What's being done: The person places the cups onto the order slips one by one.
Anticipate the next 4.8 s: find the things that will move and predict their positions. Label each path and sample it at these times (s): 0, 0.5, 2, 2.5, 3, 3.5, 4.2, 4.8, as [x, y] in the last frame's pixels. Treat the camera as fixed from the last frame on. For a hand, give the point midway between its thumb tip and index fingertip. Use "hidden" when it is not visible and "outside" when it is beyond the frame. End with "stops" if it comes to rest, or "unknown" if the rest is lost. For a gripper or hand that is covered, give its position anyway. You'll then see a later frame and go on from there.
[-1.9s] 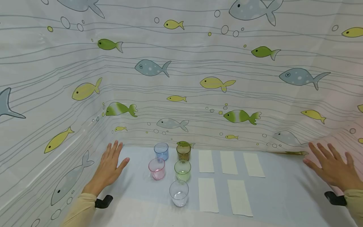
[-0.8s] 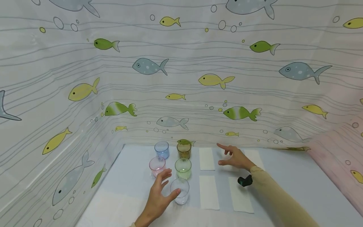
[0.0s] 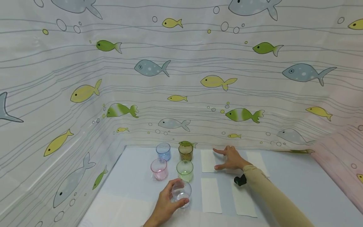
clear plastic cup: [181, 193] [182, 193] [182, 189] [187, 162] [196, 142] [204, 142] [211, 151] [209, 155]
left hand: [181, 190] [182, 192] [182, 189] [187, 162] [196, 141] [203, 140] [211, 149] [208, 151]

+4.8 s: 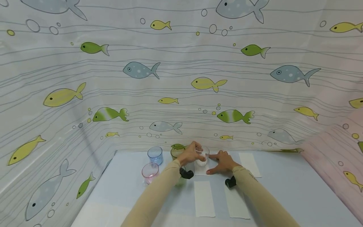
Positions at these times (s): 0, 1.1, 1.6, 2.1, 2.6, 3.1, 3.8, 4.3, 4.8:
left hand: [201, 154] [200, 156] [201, 155] [194, 138] [184, 155] [180, 166] [178, 170] [178, 172] [178, 174]
right hand: [205, 166] [205, 166] [205, 166] [204, 165] [205, 165] [205, 166] [205, 164] [207, 160] [219, 155]

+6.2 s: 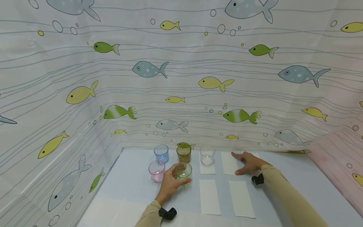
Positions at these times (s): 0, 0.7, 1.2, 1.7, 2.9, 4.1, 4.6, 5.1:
light green plastic cup: [183, 173] [187, 171] [198, 155] [212, 142] [233, 154] stops
left hand: [184, 173] [188, 170] [199, 155] [212, 139] [233, 152] [231, 154] [230, 155] [233, 143]

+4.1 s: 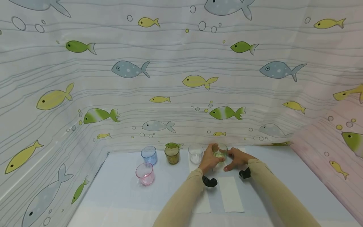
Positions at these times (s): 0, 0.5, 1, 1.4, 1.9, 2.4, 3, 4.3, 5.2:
left hand: [219, 152] [218, 152] [219, 141] [198, 141] [160, 150] [143, 163] [145, 171] [145, 173] [146, 174]
right hand: [222, 162] [221, 162] [220, 161] [221, 163] [222, 163] [220, 161] [222, 162] [228, 159] [245, 161]

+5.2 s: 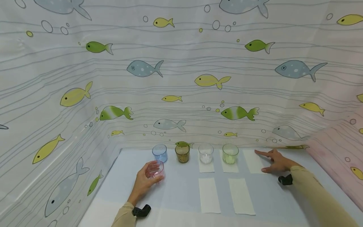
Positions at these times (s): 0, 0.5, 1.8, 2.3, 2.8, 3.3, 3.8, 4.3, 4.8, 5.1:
pink plastic cup: [155, 171] [155, 171] [195, 140] [218, 131] [242, 133] [261, 147] [260, 155] stops
left hand: [157, 171] [157, 171] [196, 142] [219, 132] [245, 134] [263, 146] [260, 153] [260, 154] [259, 154] [259, 148]

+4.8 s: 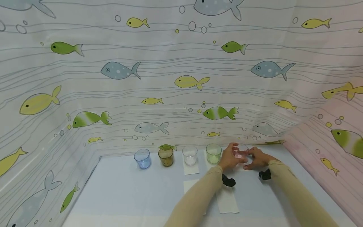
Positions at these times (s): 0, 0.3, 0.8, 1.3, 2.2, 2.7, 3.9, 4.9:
left hand: [240, 153] [239, 146] [229, 134] [192, 132] [138, 144] [136, 149] [142, 154] [141, 155]
right hand: [242, 162] [240, 161] [241, 161] [239, 161] [240, 161] [240, 161] [249, 159] [201, 192]

